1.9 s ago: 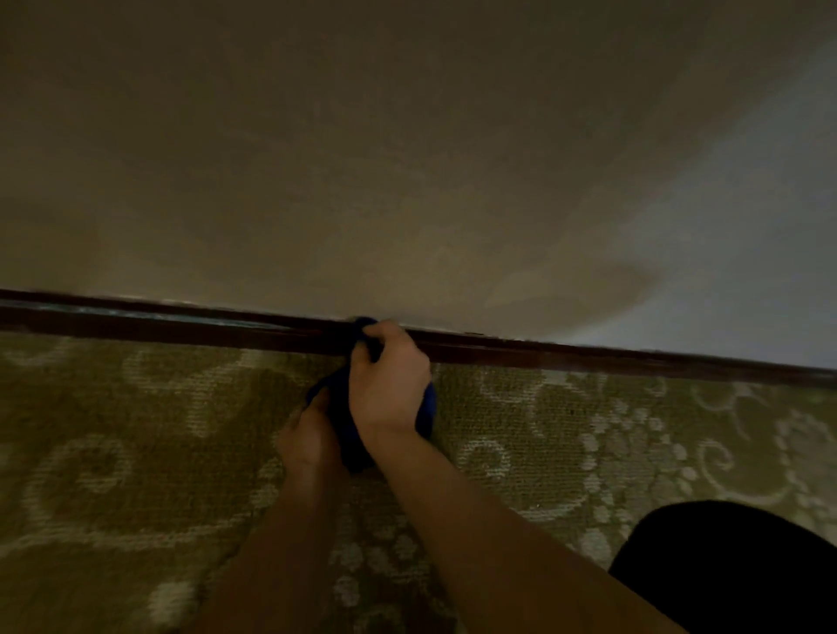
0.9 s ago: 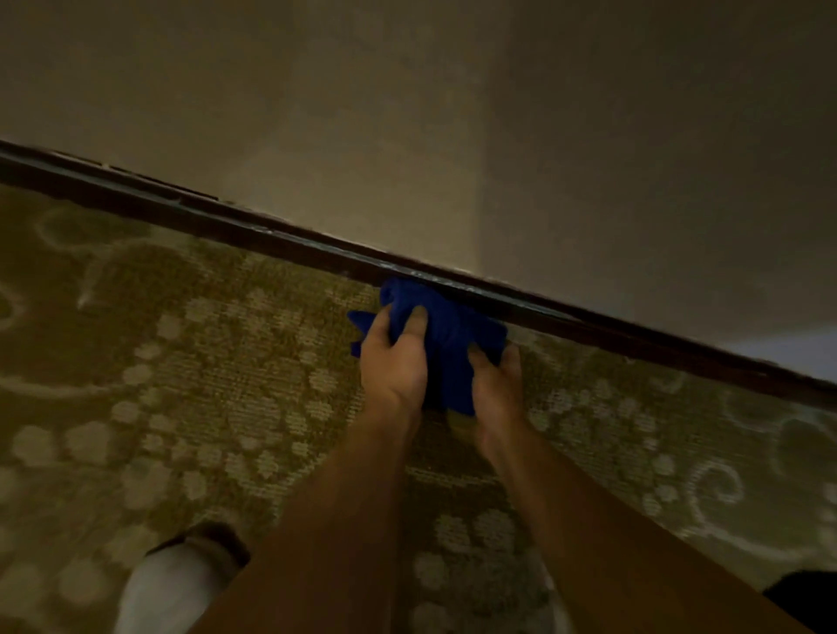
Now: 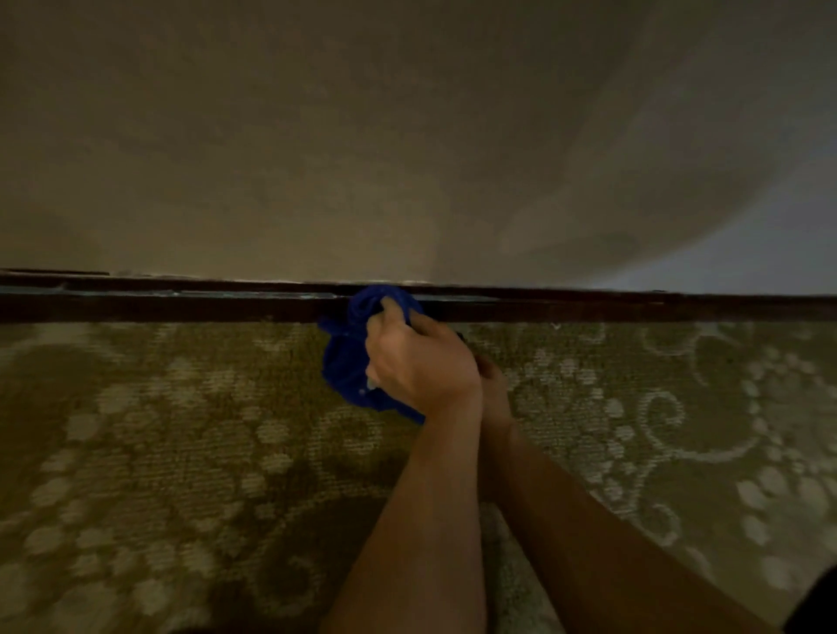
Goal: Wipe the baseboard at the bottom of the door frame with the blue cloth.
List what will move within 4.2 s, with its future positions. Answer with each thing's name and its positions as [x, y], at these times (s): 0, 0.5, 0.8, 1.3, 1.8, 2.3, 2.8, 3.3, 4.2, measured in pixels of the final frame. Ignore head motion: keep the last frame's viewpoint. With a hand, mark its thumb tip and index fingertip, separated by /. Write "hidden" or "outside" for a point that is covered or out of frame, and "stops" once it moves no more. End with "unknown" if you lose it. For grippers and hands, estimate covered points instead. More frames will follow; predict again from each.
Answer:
blue cloth: [356, 353] [463, 310] [445, 328] [418, 329] [405, 329] [322, 352] [121, 374] [186, 369] [255, 348]
left hand: [409, 313]/[392, 295] [483, 317]/[479, 304] [414, 342]/[417, 334] [392, 351]/[394, 339] [379, 352]/[382, 344] [266, 351]/[258, 365] [34, 371]/[41, 347] [123, 347]/[128, 342] [221, 355]/[243, 365]

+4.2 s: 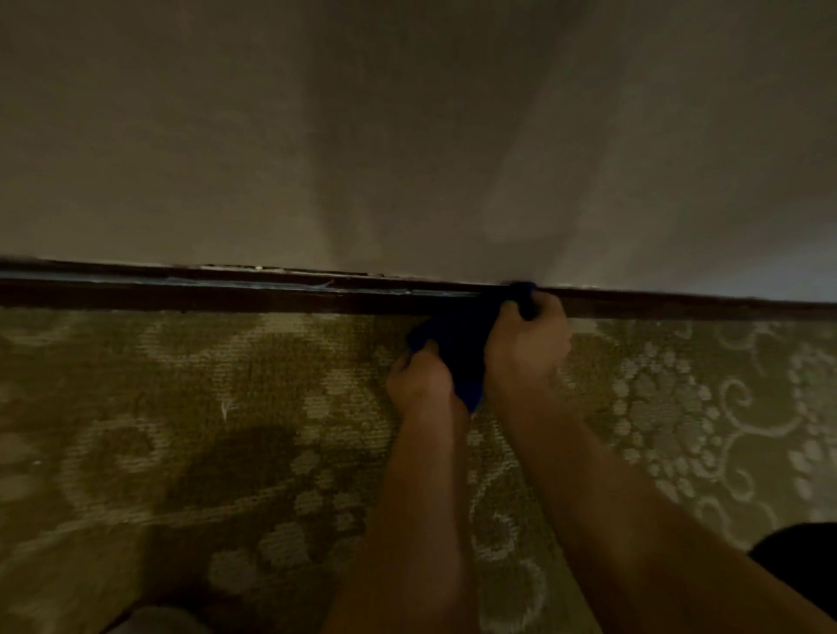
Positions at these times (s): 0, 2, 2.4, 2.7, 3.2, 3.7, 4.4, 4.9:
blue cloth: [463, 340] [374, 344] [314, 341] [334, 333] [271, 348] [197, 340] [163, 366] [175, 374]
left hand: [437, 346]/[436, 354] [351, 336]/[376, 337] unknown
right hand: [521, 298]/[532, 289] [380, 320]/[372, 296] [323, 322]/[314, 298] [355, 318]/[349, 296] [277, 335]/[262, 313] [210, 319]/[198, 303] [240, 321]/[249, 312] [245, 343]/[239, 330]

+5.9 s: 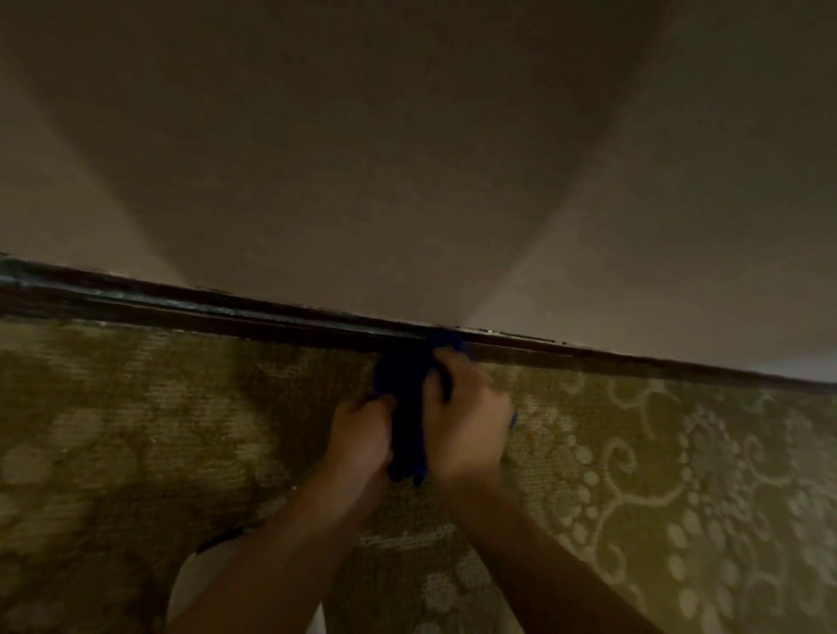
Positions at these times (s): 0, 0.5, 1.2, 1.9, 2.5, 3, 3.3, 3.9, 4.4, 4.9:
blue cloth: [409, 392] [384, 403] [345, 399] [350, 377] [123, 390] [178, 374] [316, 379] [315, 370] [335, 370] [224, 388]
left hand: [392, 396]/[400, 384] [367, 401]/[377, 390] [320, 380]/[333, 370] [235, 395]/[268, 388] outside [66, 313]/[62, 285] [258, 342]/[259, 322] [241, 342]/[250, 315] [271, 345]/[283, 316] [107, 325]/[120, 322]
right hand: [441, 368]/[438, 346] [409, 375]/[403, 353] [376, 365]/[375, 342] [244, 372]/[234, 347] [220, 371]/[223, 359] [240, 376]/[251, 363] [356, 380]/[360, 371] [381, 347]/[391, 333] [380, 337]/[394, 323] [275, 349]/[274, 344]

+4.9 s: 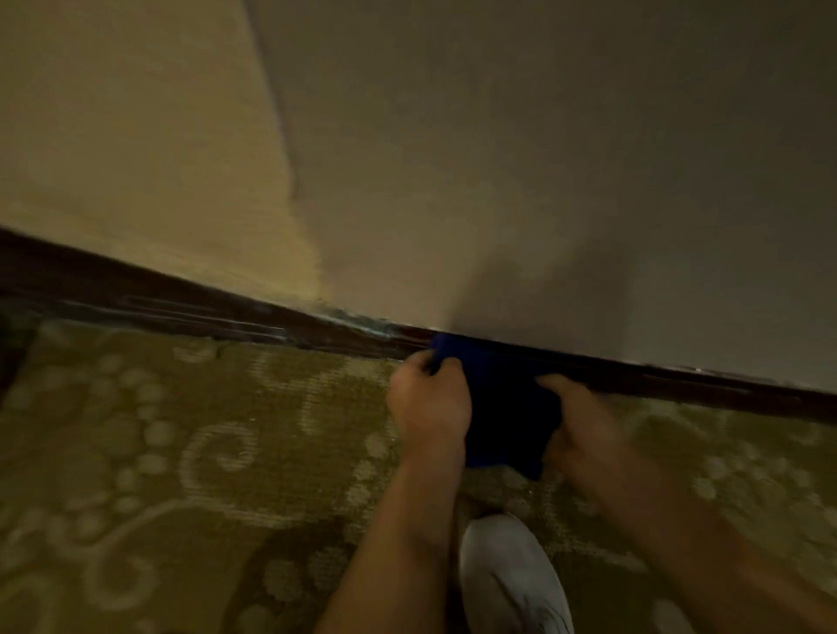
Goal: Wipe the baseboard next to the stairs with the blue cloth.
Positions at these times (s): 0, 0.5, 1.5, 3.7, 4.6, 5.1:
blue cloth: [501, 403] [349, 404] [264, 375] [92, 333] [33, 297] [168, 323]
left hand: [447, 358]/[453, 357] [284, 377]/[282, 378] [211, 341]/[215, 338] [21, 300]/[36, 302] outside unknown
right hand: [528, 379]/[519, 377] [407, 370]/[394, 365] [289, 344]/[323, 345] [115, 322]/[146, 325] [103, 276]/[94, 270] unknown

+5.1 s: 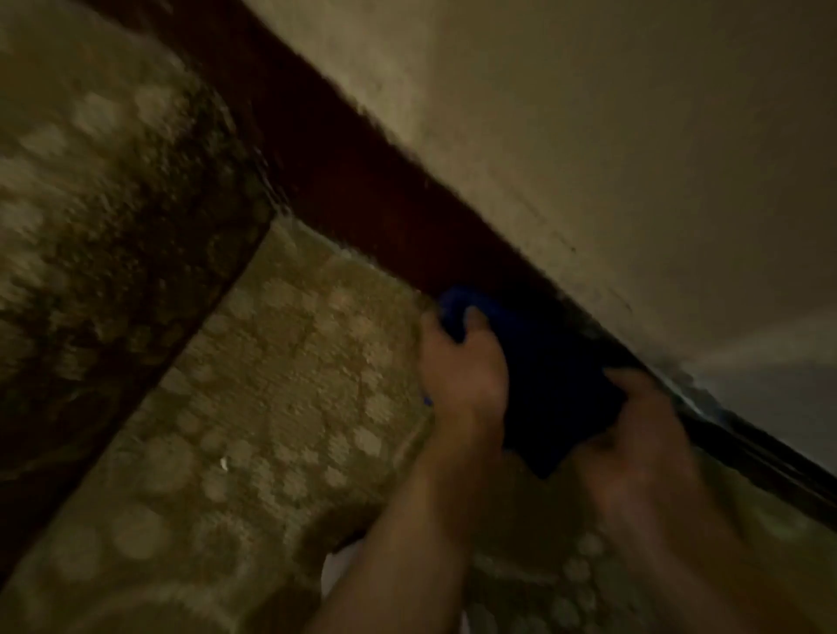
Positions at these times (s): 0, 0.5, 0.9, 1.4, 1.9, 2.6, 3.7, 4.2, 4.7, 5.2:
blue cloth: [488, 316] [604, 393] [429, 488] hidden hidden hidden hidden hidden hidden hidden

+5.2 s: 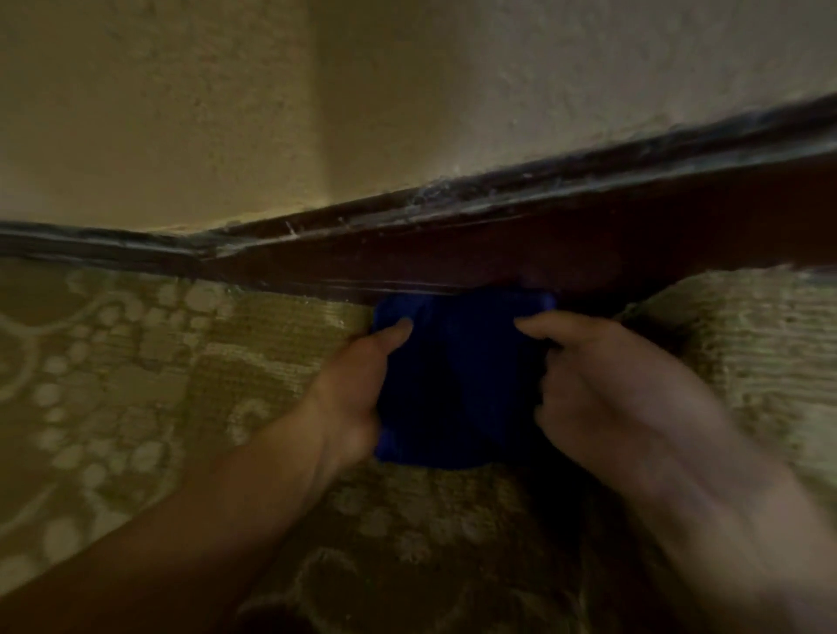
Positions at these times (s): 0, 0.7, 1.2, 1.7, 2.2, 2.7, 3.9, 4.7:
blue cloth: [460, 376] [473, 369] [476, 372] [494, 333] [478, 323] [401, 329] [299, 333] [194, 321]
left hand: [418, 323]/[437, 323] [419, 298]/[416, 308] [432, 309]/[445, 316] [421, 278]/[416, 269] [417, 277]/[419, 275] [344, 269]/[348, 270] [236, 296]/[251, 297] [130, 268]/[149, 278]
right hand: [496, 318]/[487, 313] [517, 334]/[501, 327] [520, 312]/[502, 316] [537, 299]/[539, 293] [560, 288]/[571, 278] [465, 301]/[466, 294] [319, 323]/[345, 324] [242, 299]/[261, 297]

